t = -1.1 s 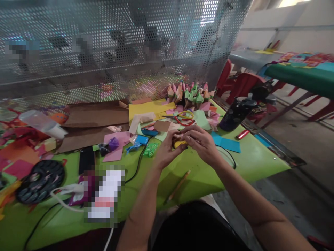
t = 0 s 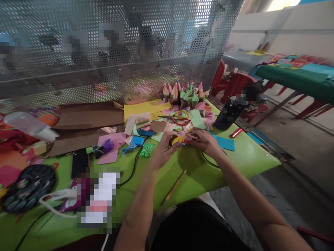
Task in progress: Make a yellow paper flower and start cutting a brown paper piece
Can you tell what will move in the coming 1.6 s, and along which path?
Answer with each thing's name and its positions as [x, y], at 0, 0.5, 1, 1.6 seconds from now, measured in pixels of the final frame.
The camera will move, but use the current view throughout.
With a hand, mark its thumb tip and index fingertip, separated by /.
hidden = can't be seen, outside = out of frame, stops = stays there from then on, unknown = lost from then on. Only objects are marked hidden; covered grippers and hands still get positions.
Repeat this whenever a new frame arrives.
pink hot glue gun: [190, 139] [193, 135] [202, 124] [207, 127]
left hand: [181, 141]/[178, 138] [180, 142]/[176, 134] [180, 144]/[172, 132] [181, 146]/[175, 134]
right hand: [190, 141]/[189, 135] [191, 136]/[191, 132] [197, 133]/[198, 134] [202, 137]/[198, 135]

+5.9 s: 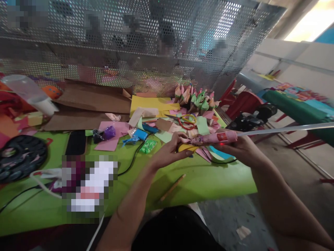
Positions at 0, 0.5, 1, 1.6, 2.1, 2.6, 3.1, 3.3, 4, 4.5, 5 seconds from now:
pink hot glue gun: [219, 138] [221, 138] [219, 137] [219, 139] [220, 138] [216, 128] [192, 141] stops
left hand: [194, 153]/[188, 142] [193, 152]/[187, 141] [192, 151]/[187, 141] [191, 150]/[185, 140] [191, 150]/[184, 140] [189, 149]/[183, 137] [188, 148]/[179, 137] [189, 149]/[180, 138] [190, 148]/[182, 141] [190, 148]/[183, 142] [191, 149]/[183, 143]
right hand: [212, 145]/[211, 147] [212, 146]/[211, 146] [211, 145]/[209, 145] [212, 146]/[210, 146] [211, 145]/[212, 147] [208, 134]/[209, 140] [189, 141]/[194, 143] [194, 143]/[191, 137] [195, 141]/[191, 142] [196, 141]/[193, 142] [197, 141]/[194, 143]

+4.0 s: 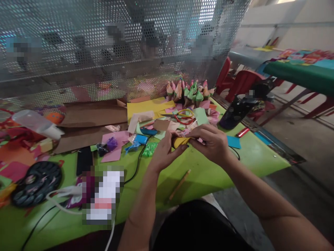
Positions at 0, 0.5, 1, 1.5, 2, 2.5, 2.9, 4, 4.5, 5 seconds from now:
yellow paper flower with brown cone base: [180, 142] [182, 141] [182, 141] [182, 141] [181, 141] [182, 140] [181, 137] [180, 133] [175, 128] [163, 125]
left hand: [186, 144]/[178, 139] [187, 145]/[180, 140] [188, 145]/[181, 141] [189, 145]/[181, 141] [188, 145]/[178, 136] [178, 140]/[179, 138] [177, 139]/[177, 133] [180, 139]/[179, 136] [179, 138]/[176, 131] [170, 132]/[168, 133]
right hand: [189, 137]/[185, 139] [191, 136]/[187, 138] [191, 136]/[189, 139] [191, 136]/[189, 139] [190, 136]/[187, 139] [192, 136]/[188, 138] [190, 133]/[188, 134] [186, 126]/[186, 128] [186, 126]/[186, 130] [183, 129]/[182, 133]

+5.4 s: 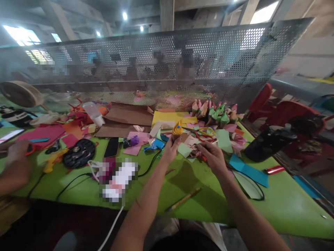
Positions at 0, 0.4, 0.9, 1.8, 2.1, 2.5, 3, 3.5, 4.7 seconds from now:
yellow paper flower with brown cone base: [177, 130] [174, 131] [168, 129] [174, 131] [177, 132] [179, 132] [184, 134] [191, 138] [195, 145]
left hand: [182, 137]/[180, 139] [181, 137]/[176, 137] [173, 133]/[172, 135] [182, 138]/[181, 137] [186, 141]/[186, 139] [188, 142]/[187, 140] [193, 146]/[189, 141] [196, 149]/[193, 145] [194, 153]/[192, 151]
right hand: [197, 146]/[195, 149] [195, 148]/[194, 151] [193, 154]/[191, 156] [190, 152]/[190, 150] [190, 152]/[191, 153] [191, 153]/[190, 155] [192, 151]/[192, 150] [190, 150]/[194, 144] [199, 145]/[203, 145]

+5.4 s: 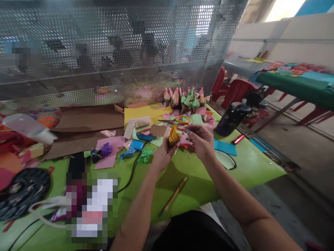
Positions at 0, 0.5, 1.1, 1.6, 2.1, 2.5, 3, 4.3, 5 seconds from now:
yellow paper flower with brown cone base: [173, 137] [179, 139] stops
right hand: [186, 132]/[187, 129] [193, 126]/[193, 126] [191, 128]/[192, 127] [191, 128]/[190, 127] [188, 129]/[190, 130] stops

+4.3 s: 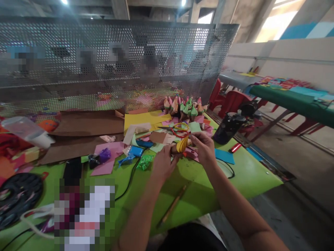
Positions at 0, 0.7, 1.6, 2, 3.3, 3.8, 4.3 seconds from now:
yellow paper flower with brown cone base: [181, 146] [180, 145] [180, 146] [182, 143] [175, 140] stops
right hand: [189, 136]/[189, 137] [188, 137]/[188, 134] [188, 138]/[187, 135] [187, 137]/[187, 132] [174, 150]/[176, 140] stops

